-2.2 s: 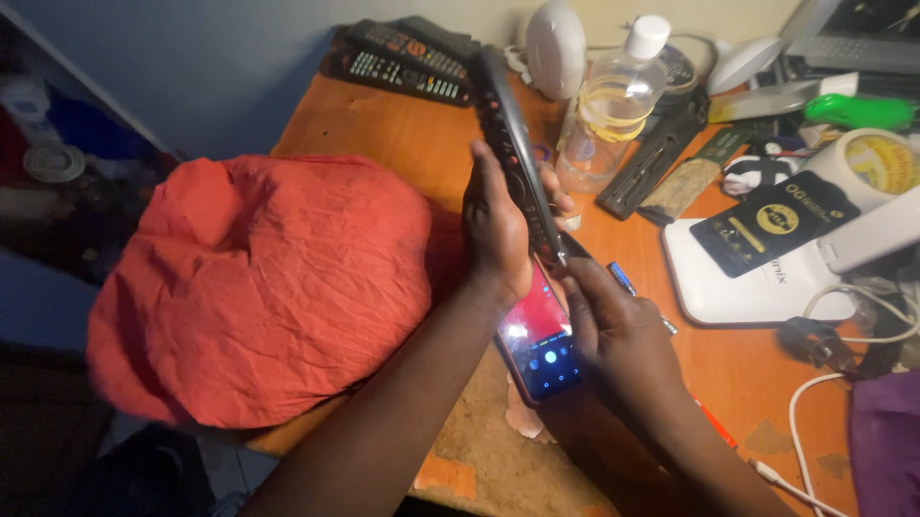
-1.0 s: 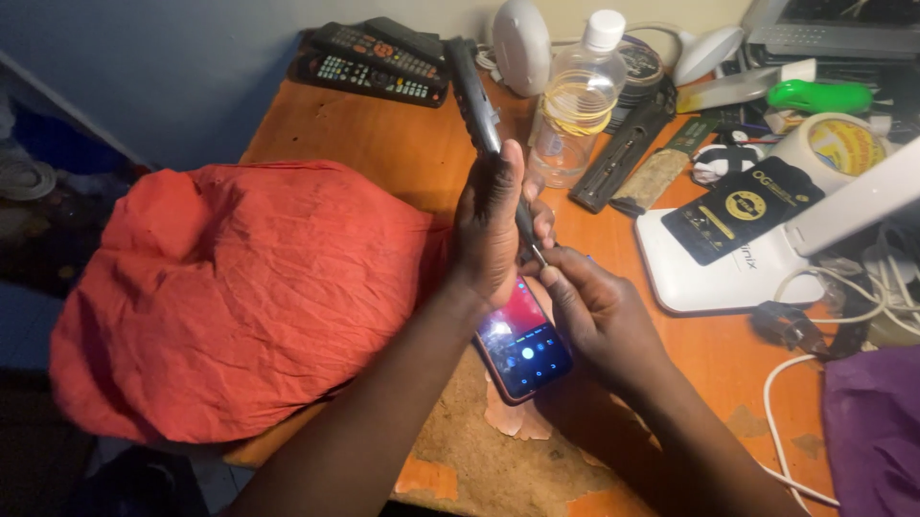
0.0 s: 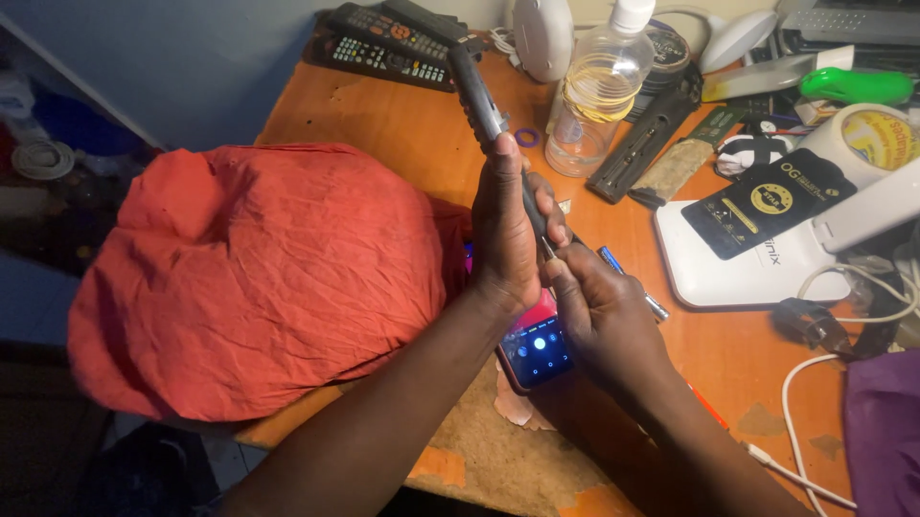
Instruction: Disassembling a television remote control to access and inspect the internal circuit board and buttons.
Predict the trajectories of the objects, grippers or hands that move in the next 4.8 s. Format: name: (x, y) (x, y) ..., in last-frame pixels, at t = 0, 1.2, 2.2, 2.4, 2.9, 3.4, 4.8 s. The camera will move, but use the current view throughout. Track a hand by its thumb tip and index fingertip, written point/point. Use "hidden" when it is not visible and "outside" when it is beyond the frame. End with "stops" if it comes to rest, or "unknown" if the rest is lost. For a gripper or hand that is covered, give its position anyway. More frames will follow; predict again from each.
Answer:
black TV remote control: (503, 151) (518, 152) (559, 185) (554, 186) (544, 181) (551, 153) (657, 212)
thin screwdriver with clear handle: (556, 261) (575, 252) (721, 252) (716, 250) (693, 254) (674, 276) (758, 253)
left hand: (500, 140)/(527, 167) (518, 133)/(538, 157) (588, 175)/(600, 174) (582, 173)/(597, 172) (579, 173)/(582, 172) (593, 172)/(608, 165) (637, 218)/(650, 259)
right hand: (559, 262)/(547, 282) (566, 260)/(558, 273) (652, 211)/(687, 207) (649, 209)/(679, 203) (641, 215)/(657, 225) (627, 225)/(612, 184) (670, 220)/(718, 189)

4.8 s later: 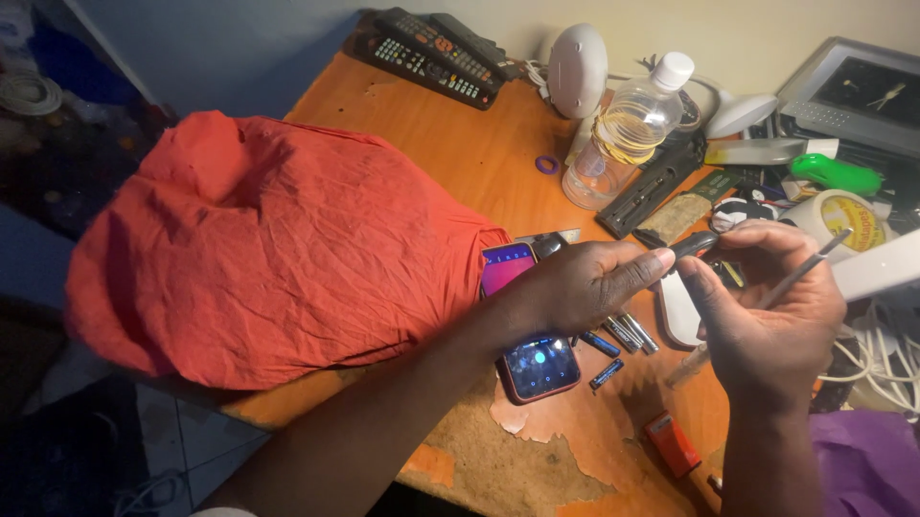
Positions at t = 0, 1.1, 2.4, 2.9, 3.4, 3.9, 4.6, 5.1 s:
black TV remote control: (678, 254) (691, 264) (720, 274) (686, 273) (659, 249) (683, 259) (672, 264) (664, 273)
thin screwdriver with clear handle: (762, 304) (736, 307) (781, 324) (769, 334) (680, 334) (694, 329) (744, 322) (710, 326)
left hand: (668, 255)/(665, 296) (681, 273)/(639, 332) (704, 290)/(700, 319) (699, 277)/(709, 287) (670, 261)/(687, 217) (672, 267)/(703, 241) (690, 298)/(721, 236) (683, 295)/(714, 238)
right hand: (687, 264)/(734, 243) (711, 269)/(731, 269) (730, 271)/(768, 268) (731, 282)/(735, 275) (620, 320)/(640, 264) (627, 301)/(639, 279) (701, 290)/(683, 247) (684, 267)/(674, 252)

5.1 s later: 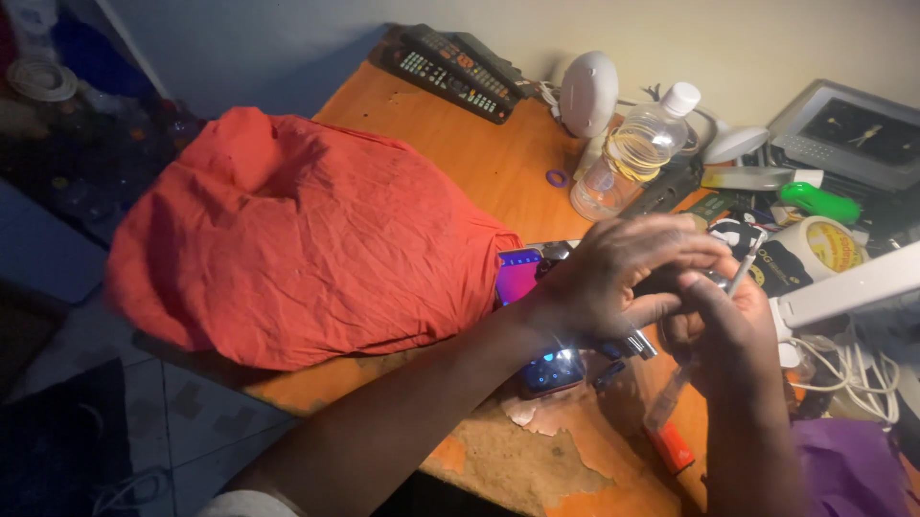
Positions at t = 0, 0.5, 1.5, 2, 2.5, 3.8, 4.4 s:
black TV remote control: (670, 280) (600, 249) (568, 240) (568, 239) (567, 227) (568, 235) (566, 218)
thin screwdriver with clear handle: (710, 330) (649, 321) (599, 297) (601, 296) (591, 296) (595, 297) (599, 295)
left hand: (688, 300)/(718, 248) (625, 204)/(619, 233) (552, 172)/(580, 209) (554, 174)/(584, 207) (568, 179)/(571, 199) (578, 190)/(578, 210) (580, 189)/(575, 201)
right hand: (688, 275)/(678, 262) (584, 311)/(616, 265) (602, 299)/(570, 287) (602, 300)/(571, 295) (593, 302)/(583, 317) stops

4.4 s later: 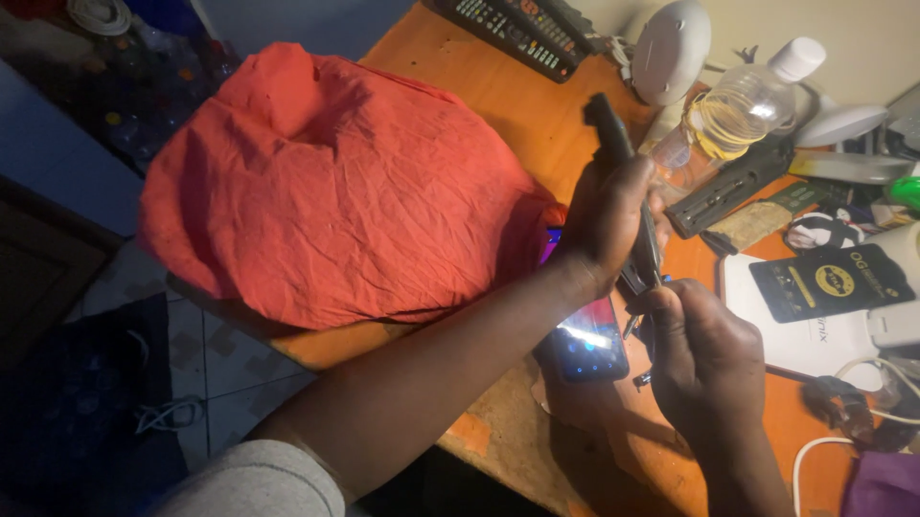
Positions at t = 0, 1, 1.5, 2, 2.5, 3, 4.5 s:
black TV remote control: (632, 198) (616, 180) (612, 156) (635, 160) (648, 174) (607, 166) (620, 193)
thin screwdriver with clear handle: (661, 290) (658, 281) (653, 280) (661, 276) (680, 271) (656, 249) (657, 264)
left hand: (656, 164)/(646, 178) (630, 140)/(625, 169) (642, 154)/(623, 155) (671, 146)/(652, 160) (667, 127)/(665, 159) (635, 136)/(628, 140) (654, 186)/(640, 184)
right hand: (659, 295)/(638, 315) (660, 285)/(625, 296) (655, 284)/(620, 304) (665, 276)/(631, 303) (680, 268)/(646, 302) (661, 250)/(638, 304) (664, 255)/(647, 311)

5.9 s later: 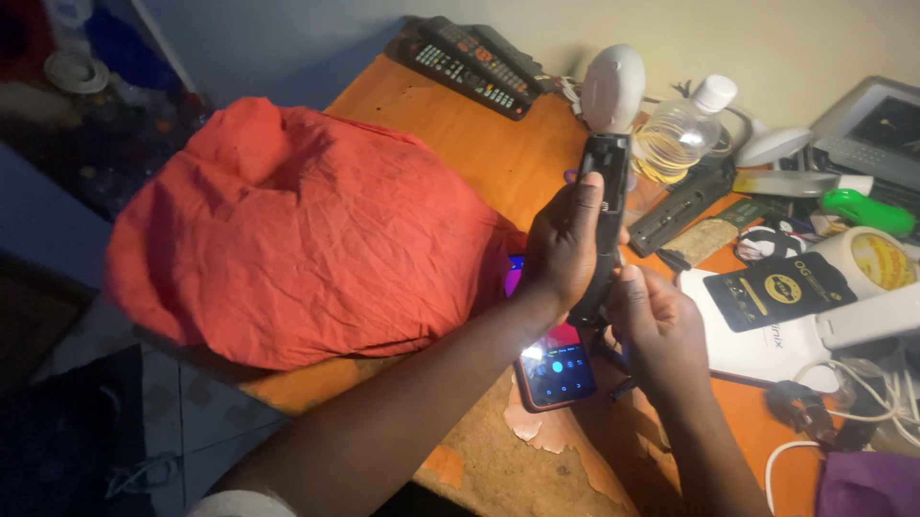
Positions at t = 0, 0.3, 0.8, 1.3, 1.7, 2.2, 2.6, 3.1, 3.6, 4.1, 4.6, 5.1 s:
black TV remote control: (601, 230) (602, 240) (600, 245) (611, 258) (610, 263) (626, 283) (620, 281) (577, 246) (590, 254) (597, 256) (611, 277) (619, 291)
thin screwdriver with clear handle: (625, 266) (625, 271) (624, 266) (638, 260) (637, 262) (656, 261) (653, 260) (623, 270) (621, 272) (630, 270) (651, 272) (664, 334)
left hand: (593, 172)/(615, 215) (593, 179)/(612, 222) (585, 190)/(605, 221) (601, 205)/(614, 242) (611, 200)/(608, 182) (654, 230)/(634, 217) (633, 196)/(646, 224) (588, 154)/(594, 176) (601, 166)/(602, 192) (636, 180)/(619, 190) (660, 225)/(631, 219) (681, 230)/(649, 199)
right hand: (635, 265)/(611, 305) (635, 261)/(609, 308) (635, 266)/(610, 312) (648, 263)/(632, 308) (646, 263)/(627, 306) (662, 261)/(636, 295) (662, 267)/(633, 303) (632, 276)/(605, 273) (632, 279)/(606, 300) (637, 277)/(609, 306) (661, 271)/(632, 302) (676, 266)/(644, 294)

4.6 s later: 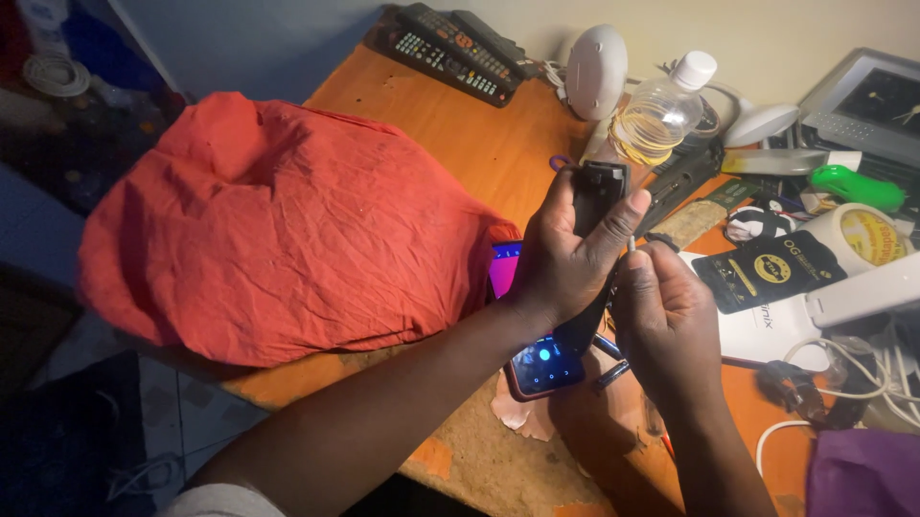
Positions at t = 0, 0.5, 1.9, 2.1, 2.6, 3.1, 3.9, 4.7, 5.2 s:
black TV remote control: (592, 258) (601, 272) (619, 287) (614, 294) (619, 297) (649, 254) (662, 259) (646, 233) (571, 210)
thin screwdriver with clear handle: (634, 253) (649, 315) (685, 306) (687, 307) (680, 305) (703, 301) (703, 298) (721, 302) (640, 281)
left hand: (639, 203)/(611, 199) (659, 207)/(628, 178) (681, 257)/(643, 249) (683, 259)/(649, 243) (679, 251)/(665, 224) (675, 260)/(667, 248) (676, 267)/(660, 279) (628, 178)/(644, 222) (564, 162)/(585, 190)
right hand: (644, 251)/(617, 284) (659, 246)/(628, 275) (682, 242)/(669, 283) (689, 245)/(684, 292) (691, 238)/(672, 246) (699, 247)/(701, 242) (695, 257)/(705, 254) (669, 275)/(697, 228) (654, 267)/(638, 290)

